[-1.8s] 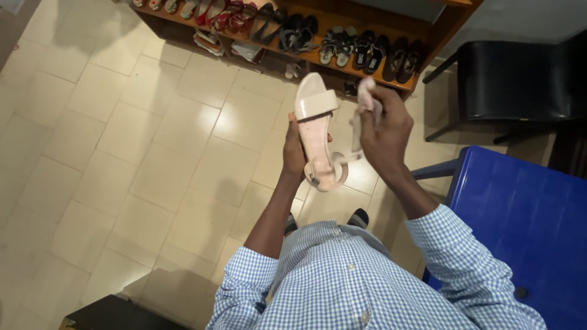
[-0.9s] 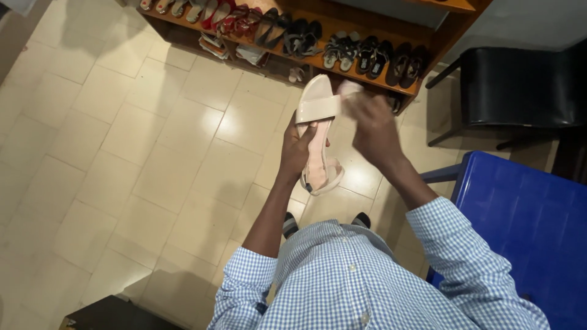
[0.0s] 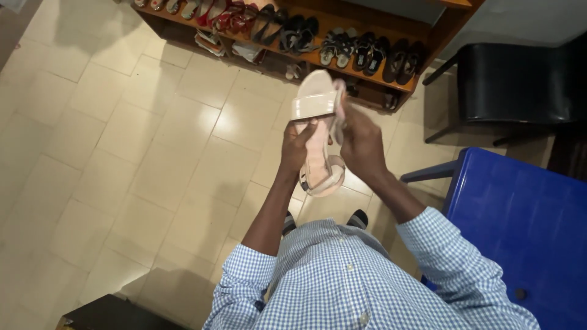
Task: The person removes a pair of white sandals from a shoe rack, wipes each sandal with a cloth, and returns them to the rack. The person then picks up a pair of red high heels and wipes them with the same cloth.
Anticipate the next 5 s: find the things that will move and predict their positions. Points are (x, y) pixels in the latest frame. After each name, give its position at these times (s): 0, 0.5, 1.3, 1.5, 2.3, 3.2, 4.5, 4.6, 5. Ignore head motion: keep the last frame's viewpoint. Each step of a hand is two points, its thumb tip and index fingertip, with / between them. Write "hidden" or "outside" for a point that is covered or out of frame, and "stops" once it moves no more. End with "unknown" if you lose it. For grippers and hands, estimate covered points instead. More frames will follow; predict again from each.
white ankle-strap sandal: (317, 134) (321, 147) (321, 147) (321, 147) (307, 139) (305, 125) (278, 139) (267, 134) (224, 124)
pink and white cloth: (339, 108) (324, 103) (328, 102) (327, 107) (308, 136) (310, 148) (330, 152) (321, 154) (279, 135)
left hand: (316, 121)/(321, 117) (330, 132)/(328, 111) (327, 141)/(328, 124) (324, 143)/(325, 122) (296, 124)/(308, 120) (290, 110)/(299, 107) (261, 128)/(268, 123) (249, 127)/(255, 118) (206, 119)/(216, 111)
right hand: (348, 129)/(340, 97) (324, 130)/(317, 110) (323, 119)/(329, 107) (326, 119)/(327, 108) (318, 150)/(303, 141) (320, 170)/(301, 159) (330, 142)/(338, 146) (306, 157)/(323, 160) (271, 111)/(276, 115)

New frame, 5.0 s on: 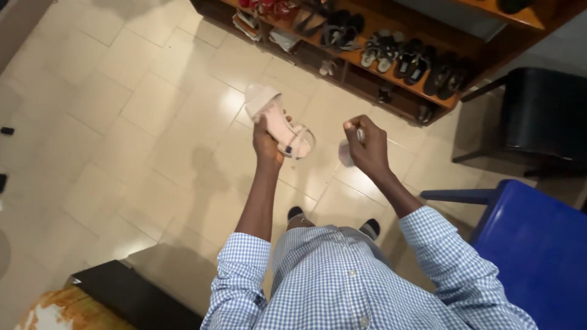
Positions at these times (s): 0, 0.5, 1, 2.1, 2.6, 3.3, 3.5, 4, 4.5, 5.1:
white ankle-strap sandal: (278, 123) (257, 96) (282, 27) outside outside (294, 51) (293, 46) (294, 52) (290, 58) (298, 57)
pink and white cloth: (349, 150) (268, 128) (330, 91) (282, 41) (277, 53) (289, 97) (290, 90) (294, 86) (290, 92) (297, 90)
left hand: (261, 116)/(269, 107) (250, 98)/(261, 90) (278, 47)/(280, 43) (279, 2)/outside (283, 25)/(286, 22) (284, 66)/(284, 62) (282, 65)/(283, 60) (288, 65)/(292, 60) (288, 61)/(291, 60) (293, 60)/(295, 59)
right hand: (345, 123)/(348, 127) (270, 145)/(261, 136) (323, 74)/(325, 70) (286, 27)/(284, 24) (283, 44)/(282, 38) (293, 91)/(292, 89) (295, 81)/(293, 83) (299, 78)/(301, 79) (296, 83)/(297, 81) (303, 81)/(304, 83)

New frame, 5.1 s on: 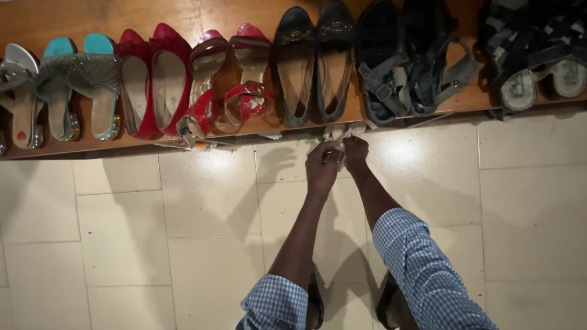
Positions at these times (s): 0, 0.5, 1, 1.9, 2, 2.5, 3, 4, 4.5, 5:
pink and white cloth: (340, 158) (351, 160) hidden hidden hidden (325, 145) (303, 143) (258, 140) (270, 140) (272, 154)
black loafer with tan insole: (294, 67) (294, 67) (294, 67) (294, 67) (294, 67) (289, 82) (301, 75) (300, 57) stops
black loafer with tan insole: (335, 61) (335, 61) (335, 61) (335, 61) (335, 61) (327, 80) (339, 72) (340, 56) stops
red strappy high heel: (205, 85) (205, 85) (205, 85) (205, 85) (205, 85) (205, 85) (205, 85) (213, 89) (210, 87) (217, 67)
red strappy high heel: (249, 77) (249, 77) (249, 77) (249, 77) (249, 77) (249, 77) (249, 77) (255, 82) (264, 80) (261, 62)
left hand: (337, 152)/(338, 144) (353, 147)/(354, 140) (381, 122)/(360, 101) (351, 118)/(341, 105) (331, 117)/(317, 104) (297, 130)/(297, 116) (302, 122)/(299, 112) (232, 117)/(220, 109) (235, 122)/(205, 110) (256, 137)/(252, 121)
right hand: (344, 139)/(344, 139) (356, 140)/(355, 136) (404, 102)/(435, 99) (399, 109)/(419, 111) (367, 116)/(374, 116) (335, 109)/(340, 115) (327, 103)/(338, 95) (258, 109)/(267, 103) (263, 109)/(284, 103) (253, 122)/(262, 125)

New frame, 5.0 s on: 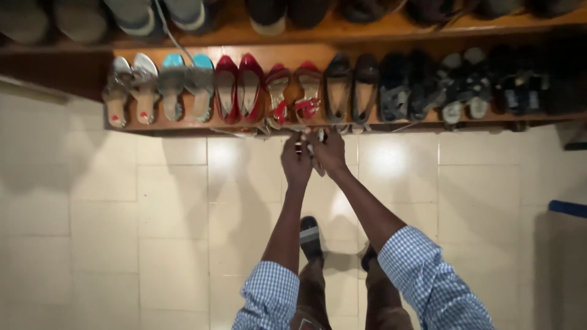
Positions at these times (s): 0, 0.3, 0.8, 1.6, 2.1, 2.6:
pink and white cloth: (316, 154) (341, 147) (519, 187) outside outside outside
left hand: (303, 142)/(301, 131) (332, 154)/(326, 133) (494, 180)/(500, 151) outside outside outside
right hand: (306, 130)/(310, 134) (349, 142)/(347, 124) (563, 173)/(555, 178) outside outside outside

